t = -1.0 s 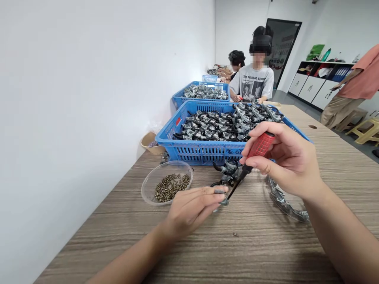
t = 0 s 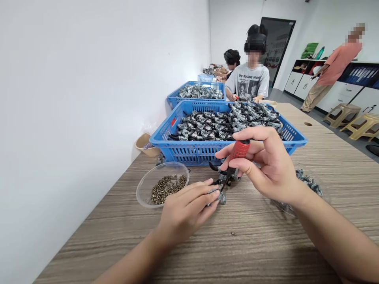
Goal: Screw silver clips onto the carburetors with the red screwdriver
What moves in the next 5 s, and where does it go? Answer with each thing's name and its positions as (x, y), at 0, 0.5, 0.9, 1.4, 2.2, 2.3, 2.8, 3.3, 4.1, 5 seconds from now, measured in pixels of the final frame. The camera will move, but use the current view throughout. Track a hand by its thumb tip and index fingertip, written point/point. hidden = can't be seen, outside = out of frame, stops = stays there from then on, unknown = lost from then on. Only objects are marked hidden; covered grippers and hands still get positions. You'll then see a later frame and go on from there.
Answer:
red-handled screwdriver: (234, 163) (230, 164) (229, 163) (228, 165) (257, 157) hidden hidden hidden hidden hidden
silver and black carburetor: (217, 195) (216, 194) (216, 193) (216, 193) (218, 194) (218, 195) (221, 197) (224, 205) (232, 208) (232, 207)
left hand: (216, 197)/(218, 195) (214, 196)/(216, 196) (211, 196)/(214, 194) (211, 196)/(217, 196) (214, 198)/(218, 196) (214, 197)/(218, 197) (212, 196)/(217, 198) (219, 201)/(222, 202) (223, 204)/(229, 195) (223, 206)/(228, 203)
right hand: (229, 164)/(235, 140) (224, 172)/(221, 146) (224, 172)/(219, 148) (221, 173)/(212, 151) (245, 149)/(240, 143) (235, 160)/(227, 161) (218, 209)/(213, 186) (223, 215)/(228, 195) (222, 220)/(227, 195) (225, 220)/(229, 194)

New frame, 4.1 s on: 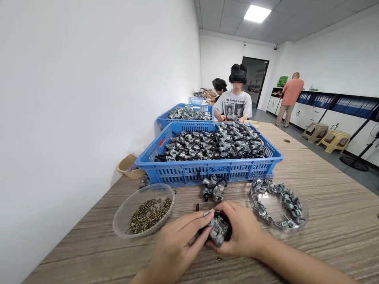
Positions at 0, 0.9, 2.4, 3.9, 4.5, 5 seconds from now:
left hand: (207, 225)/(213, 215) (208, 228)/(213, 224) (210, 231)/(217, 218) (214, 235)/(223, 225) (217, 235)/(222, 228) (218, 235)/(221, 230)

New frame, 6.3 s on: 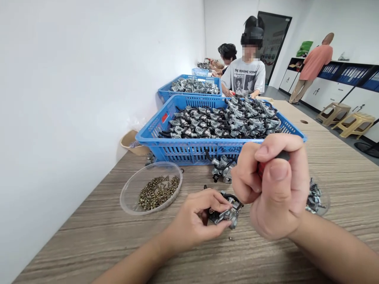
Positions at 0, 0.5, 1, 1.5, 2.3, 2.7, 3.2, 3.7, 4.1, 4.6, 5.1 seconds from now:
red-handled screwdriver: (262, 169) (251, 169) (250, 170) (250, 171) (238, 178) (242, 193) (249, 190) (248, 182) (249, 184) stops
right hand: (272, 167)/(265, 163) (256, 157)/(250, 160) (256, 158)/(251, 161) (249, 169)/(246, 166) (224, 197)/(237, 172) (247, 197)/(223, 184) (247, 198)/(243, 178) (241, 178)/(224, 152) (236, 202)/(244, 169) (240, 197)/(237, 169) (254, 184)/(227, 165)

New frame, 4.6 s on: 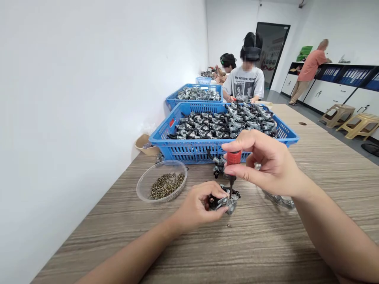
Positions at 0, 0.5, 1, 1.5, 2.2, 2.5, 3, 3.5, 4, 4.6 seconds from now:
red-handled screwdriver: (233, 166) (234, 166) (233, 163) (240, 164) (237, 164) (231, 165) (240, 164) (238, 163) (238, 170) (237, 169)
right hand: (226, 173)/(222, 153) (238, 167)/(217, 152) (223, 168)/(220, 145) (225, 165)/(228, 159) (221, 168)/(221, 151) (232, 163)/(216, 148) (230, 161)/(230, 161) (229, 170)/(229, 155) (244, 172)/(224, 162) (235, 169)/(228, 165)

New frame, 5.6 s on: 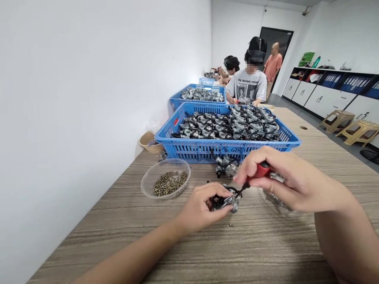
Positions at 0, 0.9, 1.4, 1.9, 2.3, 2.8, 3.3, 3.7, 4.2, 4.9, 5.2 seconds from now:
red-handled screwdriver: (255, 175) (250, 168) (252, 168) (250, 167) (249, 168) (250, 167) (253, 175) (251, 175) (260, 180) (257, 173) (252, 176)
right hand: (250, 181)/(250, 177) (234, 171)/(237, 162) (252, 174)/(246, 170) (239, 165)/(247, 160) (247, 171)/(247, 164) (241, 169)/(246, 162) (252, 182)/(245, 176) (237, 171)/(251, 172) (259, 189)/(255, 181) (261, 178)/(256, 174) (253, 182)/(245, 176)

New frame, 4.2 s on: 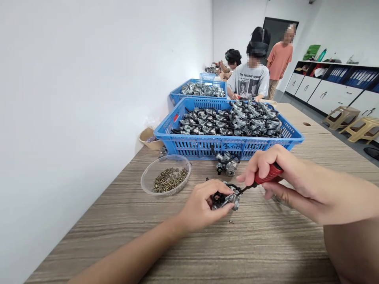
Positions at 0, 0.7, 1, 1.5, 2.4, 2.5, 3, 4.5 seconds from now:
red-handled screwdriver: (262, 178) (259, 170) (254, 173) (243, 165) (249, 174) (251, 175) (260, 175) (255, 170)
left hand: (230, 201)/(230, 195) (228, 204)/(229, 194) (227, 201)/(230, 194) (228, 201)/(232, 193) (232, 201)/(235, 192) (232, 201)/(235, 192) (233, 201)/(237, 191) (231, 201)/(225, 199)
right hand: (260, 187)/(257, 179) (263, 176)/(258, 171) (255, 180)/(246, 174) (242, 172)/(230, 152) (240, 173)/(247, 175) (237, 172)/(248, 175) (266, 181)/(265, 185) (256, 174)/(258, 172)

